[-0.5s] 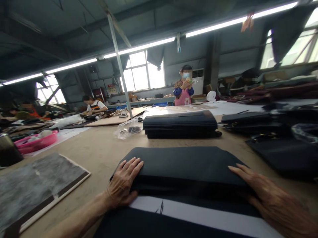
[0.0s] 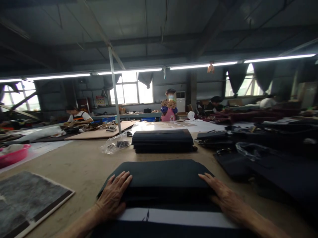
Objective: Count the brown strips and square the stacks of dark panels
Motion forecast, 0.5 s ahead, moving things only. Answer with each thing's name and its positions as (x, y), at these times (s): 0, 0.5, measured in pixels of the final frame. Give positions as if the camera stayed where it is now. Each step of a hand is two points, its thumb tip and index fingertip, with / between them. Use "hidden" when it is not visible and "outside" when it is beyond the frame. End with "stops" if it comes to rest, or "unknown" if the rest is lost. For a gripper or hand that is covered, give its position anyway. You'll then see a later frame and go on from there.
left hand: (119, 200)/(132, 176) outside/(135, 227)
right hand: (213, 195)/(201, 175) outside

